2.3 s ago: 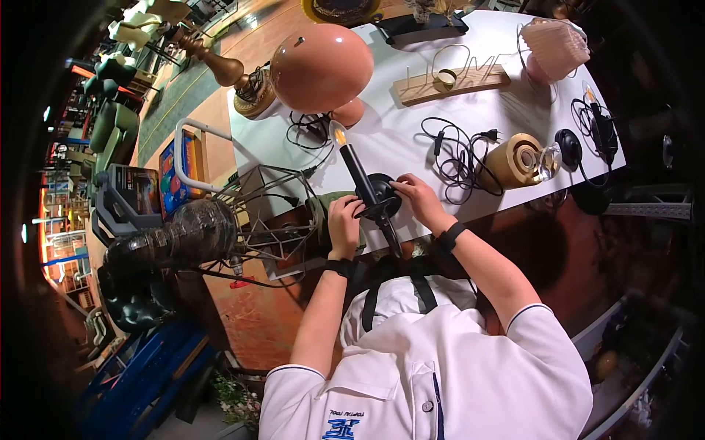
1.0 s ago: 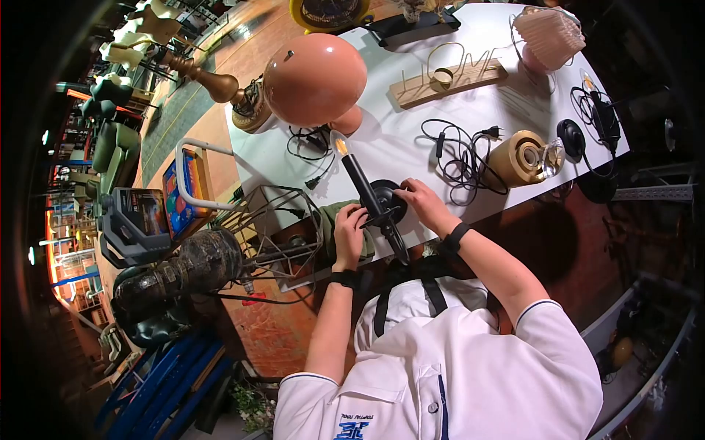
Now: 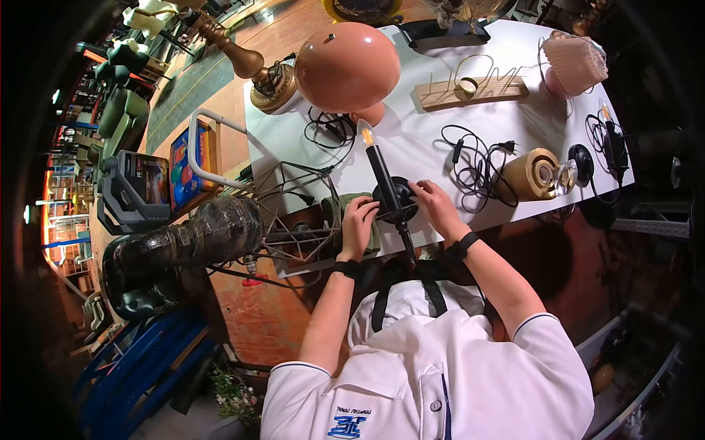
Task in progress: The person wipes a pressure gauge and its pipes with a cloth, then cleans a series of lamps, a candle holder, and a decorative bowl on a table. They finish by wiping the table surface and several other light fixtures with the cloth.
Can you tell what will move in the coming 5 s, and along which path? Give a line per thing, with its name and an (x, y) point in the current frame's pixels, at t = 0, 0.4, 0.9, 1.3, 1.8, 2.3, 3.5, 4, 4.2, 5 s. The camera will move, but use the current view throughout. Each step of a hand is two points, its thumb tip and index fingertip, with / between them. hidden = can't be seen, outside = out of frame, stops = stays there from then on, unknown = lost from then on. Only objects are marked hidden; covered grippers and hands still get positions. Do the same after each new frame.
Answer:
green cloth: (339, 211) (339, 211) (339, 211) (339, 211) (339, 211) (339, 211) (339, 211) (343, 207) (341, 210) (474, 264)
left hand: (376, 211)/(375, 203) (377, 211)/(373, 204) (377, 210)/(374, 203) (377, 210)/(375, 202) (374, 215)/(375, 201) (377, 211)/(373, 198) (378, 211)/(377, 203) (366, 223)/(356, 206) (355, 229)/(345, 212) (440, 339)/(462, 310)
right hand: (419, 200)/(413, 190) (418, 199)/(412, 189) (419, 200)/(414, 190) (417, 200)/(414, 190) (414, 199)/(414, 187) (420, 201)/(413, 191) (419, 198)/(413, 191) (420, 197)/(421, 186) (436, 190)/(435, 180) (491, 307)/(481, 235)

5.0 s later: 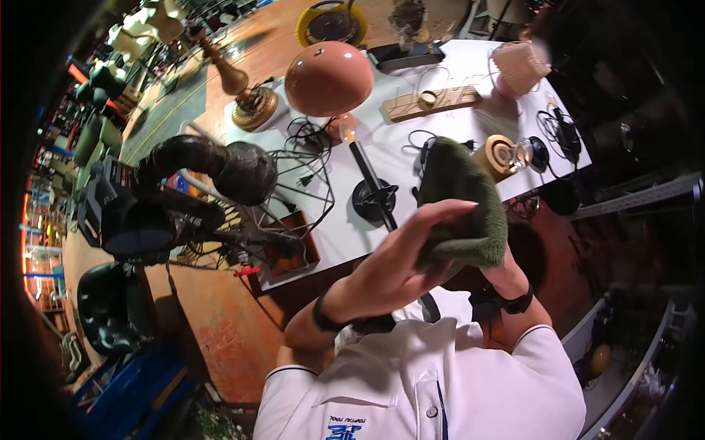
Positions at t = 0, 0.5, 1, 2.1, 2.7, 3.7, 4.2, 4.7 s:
green cloth: (460, 203) (505, 241) (509, 171) (487, 115) (501, 162) (502, 167) (497, 125) (493, 147)
wooden cylinder lamp with clear bulb: (501, 155) (501, 155) (498, 157) (492, 163) (494, 161) (497, 158) (489, 164) (489, 164)
left hand: (450, 261)/(465, 205) (489, 249)/(491, 220) (517, 178)/(491, 137) (511, 177)/(488, 136) (515, 186)/(489, 131) (515, 170)/(515, 142) (482, 194)/(454, 145) (446, 215)/(416, 178)
right hand: (485, 233)/(459, 190) (518, 234)/(507, 228) (510, 181)/(519, 161) (497, 117)/(489, 104) (510, 168)/(501, 160) (512, 178)/(503, 165) (509, 132)/(503, 116) (503, 158)/(496, 141)

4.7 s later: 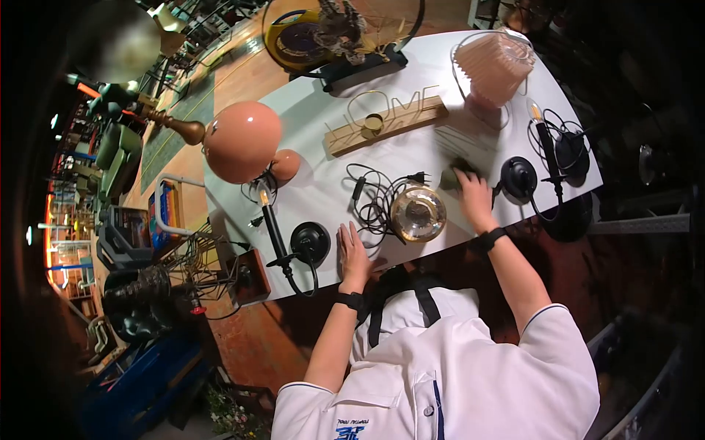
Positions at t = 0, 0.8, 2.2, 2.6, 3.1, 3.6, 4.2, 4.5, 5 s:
green cloth: (455, 175) (464, 141) (538, 223) (556, 212) (574, 195) (555, 194) (598, 195) (588, 185) (594, 183)
right hand: (465, 190)/(456, 170) (471, 155)/(471, 132) (544, 232)/(542, 209) (558, 221)/(558, 198) (577, 211)/(579, 187) (562, 207)/(552, 185) (600, 210)/(601, 189) (591, 200)/(590, 176) (595, 193)/(596, 174)

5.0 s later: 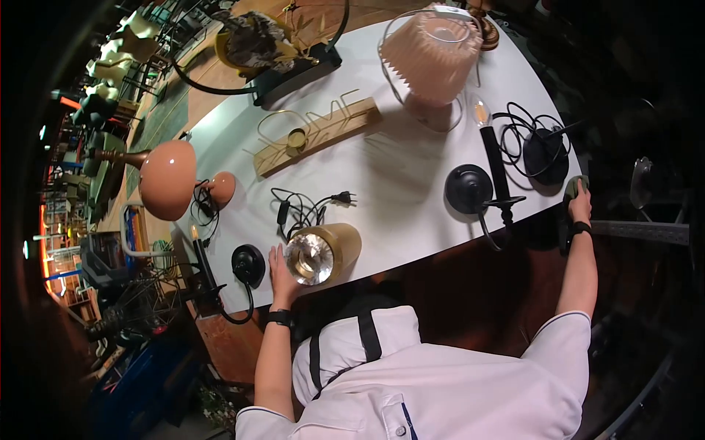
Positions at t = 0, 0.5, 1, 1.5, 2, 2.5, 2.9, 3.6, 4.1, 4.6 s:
green cloth: (575, 188) (495, 247) (367, 160) (371, 162) (399, 211) (358, 279) (294, 298) (282, 289) (348, 290) (494, 256)
left hand: (309, 273)/(281, 244) (313, 281)/(276, 247) (293, 319)/(286, 300) (283, 348)/(276, 333) (275, 323)/(271, 311) (273, 324)/(272, 315) (272, 329)/(272, 320) (283, 342)/(282, 334) (303, 335)/(301, 326) (372, 332)/(370, 320)
right hand: (576, 201)/(578, 178) (507, 262)/(503, 232) (391, 176)/(368, 146) (386, 172)/(369, 157) (404, 229)/(390, 207) (377, 297)/(355, 273) (310, 310)/(290, 294) (296, 299)/(275, 286) (363, 301)/(345, 286) (492, 274)/(496, 250)

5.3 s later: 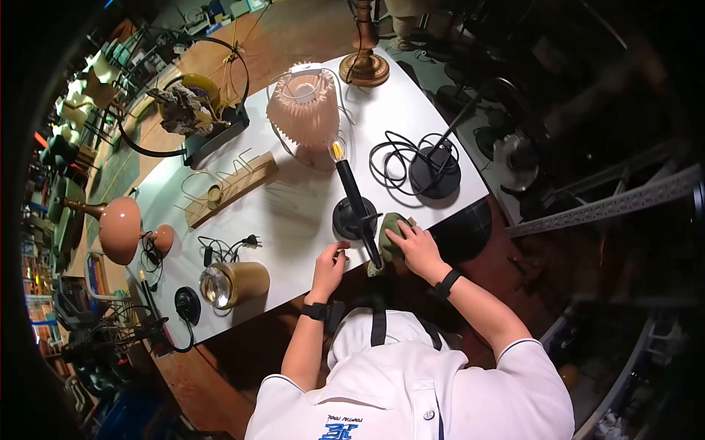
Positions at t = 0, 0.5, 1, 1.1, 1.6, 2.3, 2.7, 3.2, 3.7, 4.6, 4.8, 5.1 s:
green cloth: (391, 235) (457, 213) (477, 189) (481, 185) (478, 191) (463, 152) (414, 86) (426, 116) (378, 98) (415, 101) (395, 94) (355, 99)
left hand: (343, 253)/(347, 245) (347, 241)/(348, 240) (403, 285)/(404, 287) (432, 290)/(433, 291) (463, 282)/(461, 279) (467, 253)/(464, 251) (477, 204)/(467, 208) (464, 145)/(447, 153) (446, 138)/(444, 142) (448, 129)/(443, 131) stops
right hand: (408, 253)/(390, 231) (473, 230)/(455, 208) (482, 192)/(475, 177) (490, 192)/(476, 185) (489, 196)/(474, 191) (479, 159)/(464, 161) (426, 83)/(413, 87) (438, 115)/(429, 120) (390, 98)/(377, 102) (426, 93)/(413, 101) (406, 89)/(393, 95) (365, 98)/(350, 103)

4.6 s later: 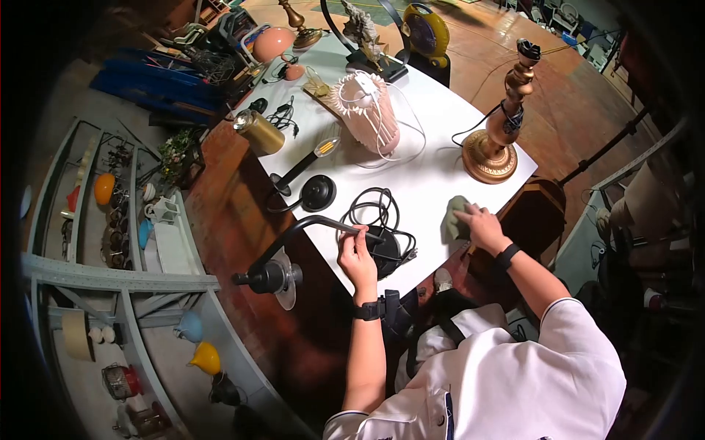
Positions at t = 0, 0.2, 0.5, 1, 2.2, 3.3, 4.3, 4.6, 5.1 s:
green cloth: (456, 218) (456, 194) (436, 157) (413, 201) (526, 158) (422, 89) (537, 162) (527, 176) (422, 266)
left hand: (360, 230)/(363, 229) (359, 231)/(363, 229) (359, 231)/(363, 230) (358, 232)/(362, 230) (356, 237)/(360, 232) (356, 236)/(360, 240) (371, 252)/(356, 240) (359, 306)/(350, 297) (297, 351)/(295, 344)
right hand: (473, 229)/(455, 216) (469, 204)/(454, 192) (442, 166)/(432, 155) (421, 210)/(410, 201) (540, 162)/(525, 157) (435, 85)/(420, 79) (541, 160)/(532, 149) (536, 187)/(525, 172) (428, 280)/(419, 263)

